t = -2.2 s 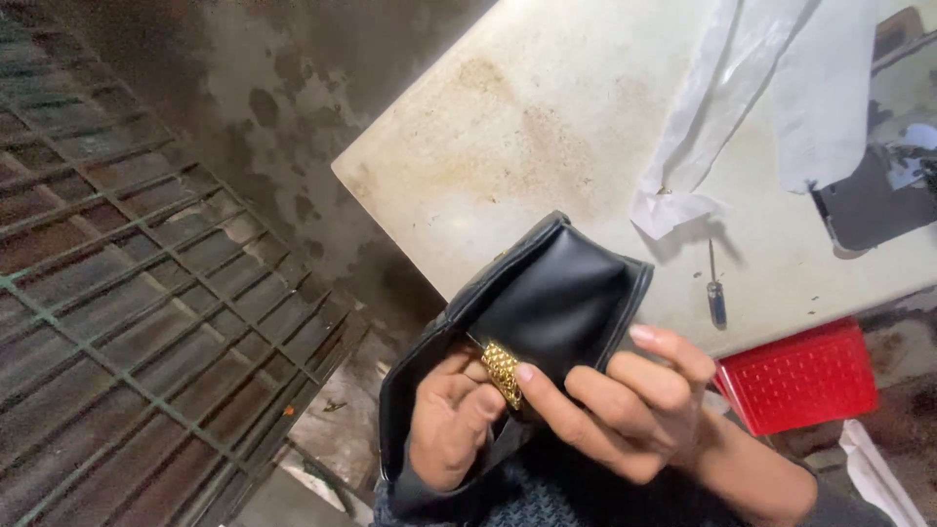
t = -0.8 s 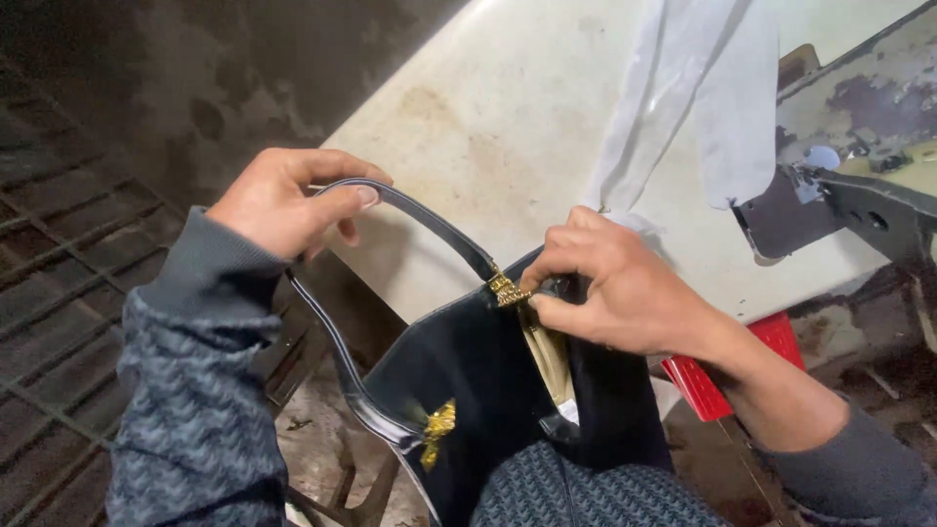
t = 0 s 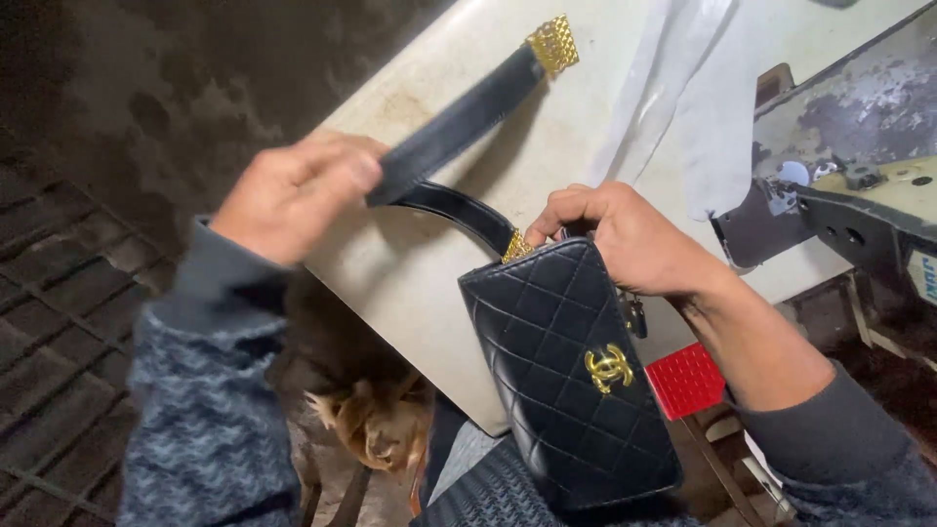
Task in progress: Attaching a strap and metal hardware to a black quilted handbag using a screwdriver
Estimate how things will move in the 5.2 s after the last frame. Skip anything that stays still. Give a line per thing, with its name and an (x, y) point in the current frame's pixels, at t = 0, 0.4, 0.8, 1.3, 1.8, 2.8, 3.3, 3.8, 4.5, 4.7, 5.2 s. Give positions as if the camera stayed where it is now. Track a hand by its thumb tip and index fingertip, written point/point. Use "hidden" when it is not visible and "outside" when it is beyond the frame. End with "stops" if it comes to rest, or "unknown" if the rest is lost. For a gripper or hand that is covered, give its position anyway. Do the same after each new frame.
black quilted handbag: (568, 373) (541, 382) (518, 371) (488, 359) (493, 343) (525, 373) (559, 392) (541, 401) (570, 409) (575, 415) (578, 421)
black strap with gold ends: (373, 187) (364, 163) (361, 164) (357, 158) (352, 145) (357, 116) (368, 142) (378, 144) (377, 147) (373, 146) (386, 162)
left hand: (373, 164)/(391, 171) (411, 217)/(351, 144) (671, 470)/(660, 489) (442, 375)/(411, 335) (487, 276)/(485, 216) (410, 304)/(424, 293) (519, 393)/(506, 391) (474, 367)/(467, 371) (503, 370)/(477, 349) (489, 369)/(456, 366) (504, 365)/(490, 340)
right hand: (538, 260)/(536, 248) (521, 273)/(519, 260) (509, 258)/(509, 257) (513, 273)/(507, 263) (525, 253)/(514, 246) (525, 299)/(522, 299) (519, 331)/(513, 329) (518, 325)/(515, 324) (525, 337)/(528, 333) (519, 345)/(522, 339) (515, 356)/(512, 357)

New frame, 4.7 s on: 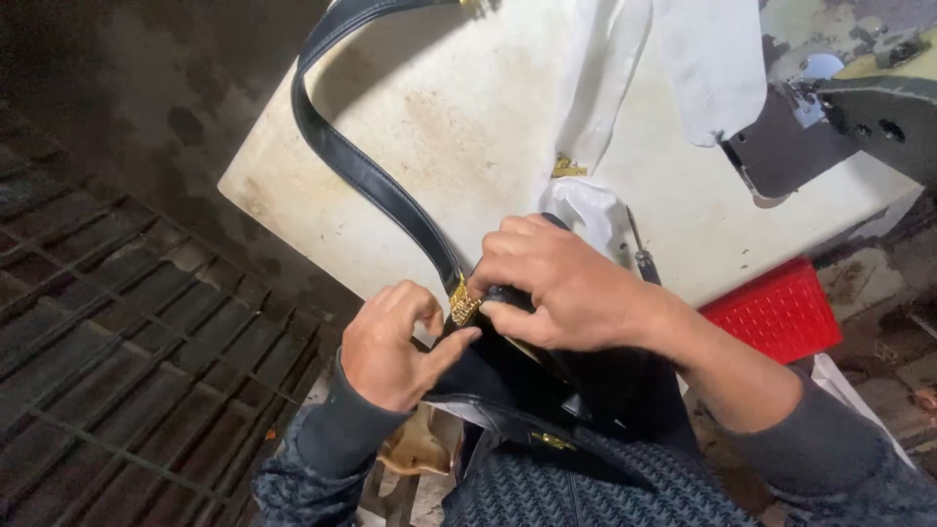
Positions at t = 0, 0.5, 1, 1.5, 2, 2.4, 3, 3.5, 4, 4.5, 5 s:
black quilted handbag: (556, 378) (554, 383) (558, 370) (575, 353) (548, 310) (546, 336) (530, 376) (509, 370) (506, 350) (513, 315) (512, 315)
black strap with gold ends: (305, 110) (316, 124) (326, 132) (340, 141) (357, 172) (353, 205) (351, 272) (342, 285) (351, 294) (340, 289) (319, 283)
left hand: (470, 335)/(432, 334) (478, 329)/(458, 303) (480, 320)/(465, 309) (483, 302)/(473, 304) (477, 304)/(465, 310) (466, 321)/(454, 323) (435, 348)/(427, 366) (433, 350)/(431, 355) (434, 364)/(429, 359) (428, 358)/(419, 353) (431, 361)/(419, 353)
right hand: (485, 305)/(488, 300) (479, 317)/(477, 320) (489, 303)/(488, 306) (491, 301)/(495, 286) (576, 451)/(557, 389) (571, 435)/(596, 373) outside (497, 496)/(489, 408) (485, 476)/(453, 335) (453, 375)/(421, 338) (448, 370)/(425, 338)

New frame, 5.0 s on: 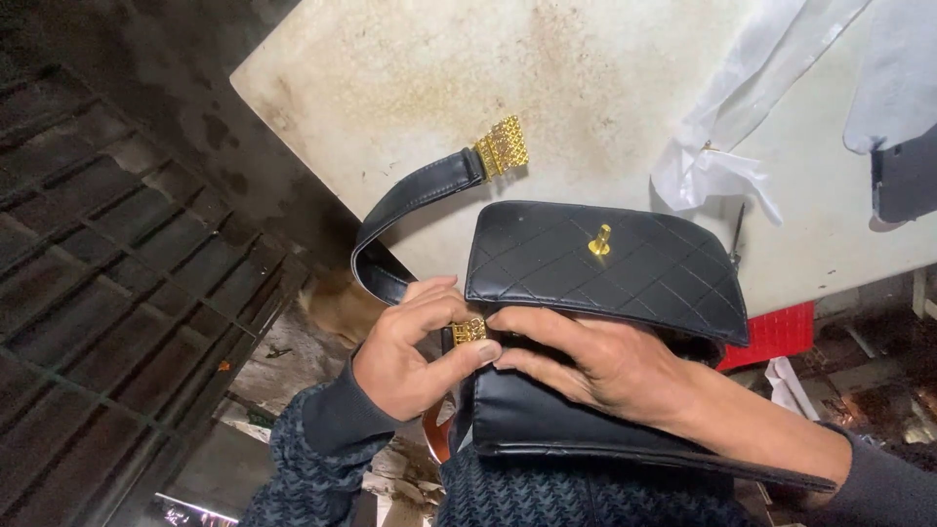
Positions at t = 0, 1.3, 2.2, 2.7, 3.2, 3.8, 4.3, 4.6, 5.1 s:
black quilted handbag: (603, 315) (598, 339) (599, 336) (604, 333) (611, 338) (626, 337) (615, 376) (614, 375) (619, 351)
black strap with gold ends: (366, 237) (380, 224) (386, 223) (386, 224) (388, 226) (385, 236) (408, 266) (410, 284) (408, 283)
small gold metal plate: (704, 151) (704, 151) (695, 157) (701, 181) (726, 295) (697, 401) (556, 448) (534, 402) (538, 367)
left hand: (497, 351)/(478, 338) (488, 356)/(483, 328) (471, 343)/(461, 345) (481, 342)/(474, 340) (496, 343)/(484, 339) (499, 343)/(489, 333) (517, 378)/(507, 379) (520, 385)/(511, 387) (520, 366)/(519, 358)
right hand: (515, 364)/(494, 325) (739, 196)/(755, 152) (678, 165)/(701, 165) (702, 186)/(713, 196) (724, 306)/(736, 302) (712, 426)/(704, 387) (559, 452)/(558, 445) (548, 411)/(539, 402) (546, 379)/(545, 371)

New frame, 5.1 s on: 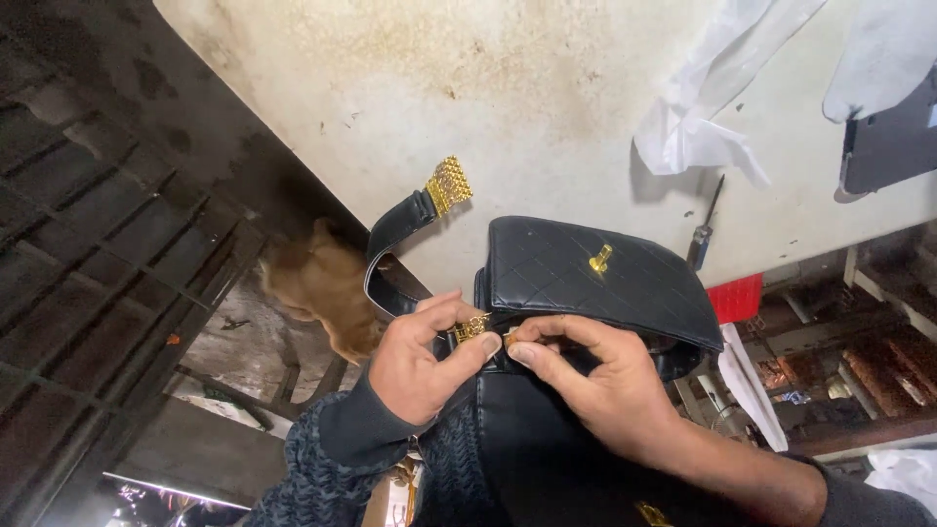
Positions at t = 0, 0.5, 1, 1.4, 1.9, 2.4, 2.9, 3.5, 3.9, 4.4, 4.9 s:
black quilted handbag: (593, 322) (603, 318) (575, 333) (598, 155) (622, 129) (593, 64) (597, 52) (607, 36) (614, 17) (620, 31) (613, 39)
black strap with gold ends: (373, 252) (373, 251) (355, 248) (195, 84) outside outside outside outside outside outside outside
small gold metal plate: (511, 340) (511, 327) (458, 312) (431, 55) (461, 8) outside outside outside outside outside outside
left hand: (492, 339)/(491, 331) (496, 335)/(500, 329) (457, 331)/(452, 315) (426, 83)/(425, 65) (440, 36)/(435, 31) outside outside outside outside outside outside
right hand: (519, 352)/(518, 343) (523, 335)/(515, 327) (476, 318)/(475, 309) (453, 83)/(455, 67) (492, 29)/(487, 21) outside outside outside outside outside (450, 11)/outside

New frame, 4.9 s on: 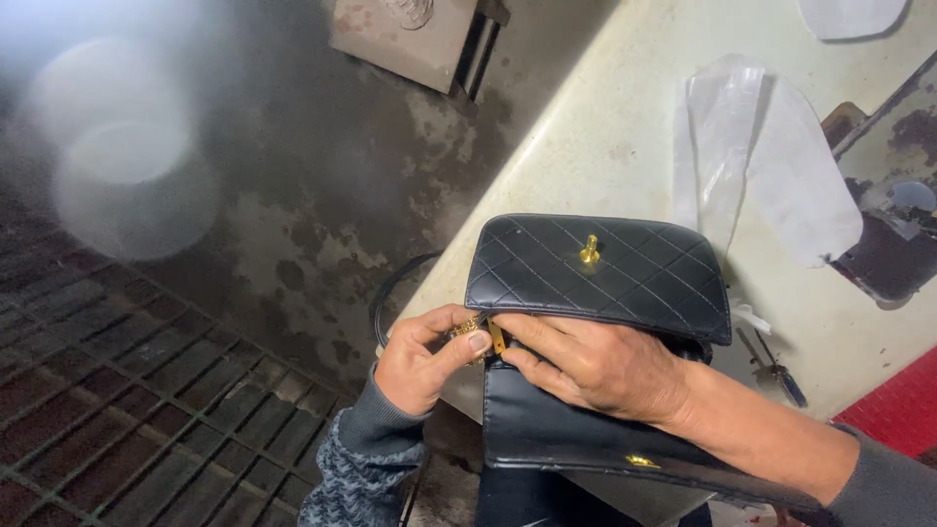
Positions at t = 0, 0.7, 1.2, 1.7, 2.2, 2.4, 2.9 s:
small gold metal plate: (496, 338) (514, 346) (509, 343) stops
left hand: (487, 334)/(490, 328) (487, 327)/(490, 342) (493, 343)/(496, 341) (496, 344)/(501, 333) (478, 340)/(503, 340) (478, 340)/(503, 344) (485, 349)/(498, 349)
right hand: (509, 354)/(487, 319) (525, 356)/(519, 324) (518, 360)/(510, 328) stops

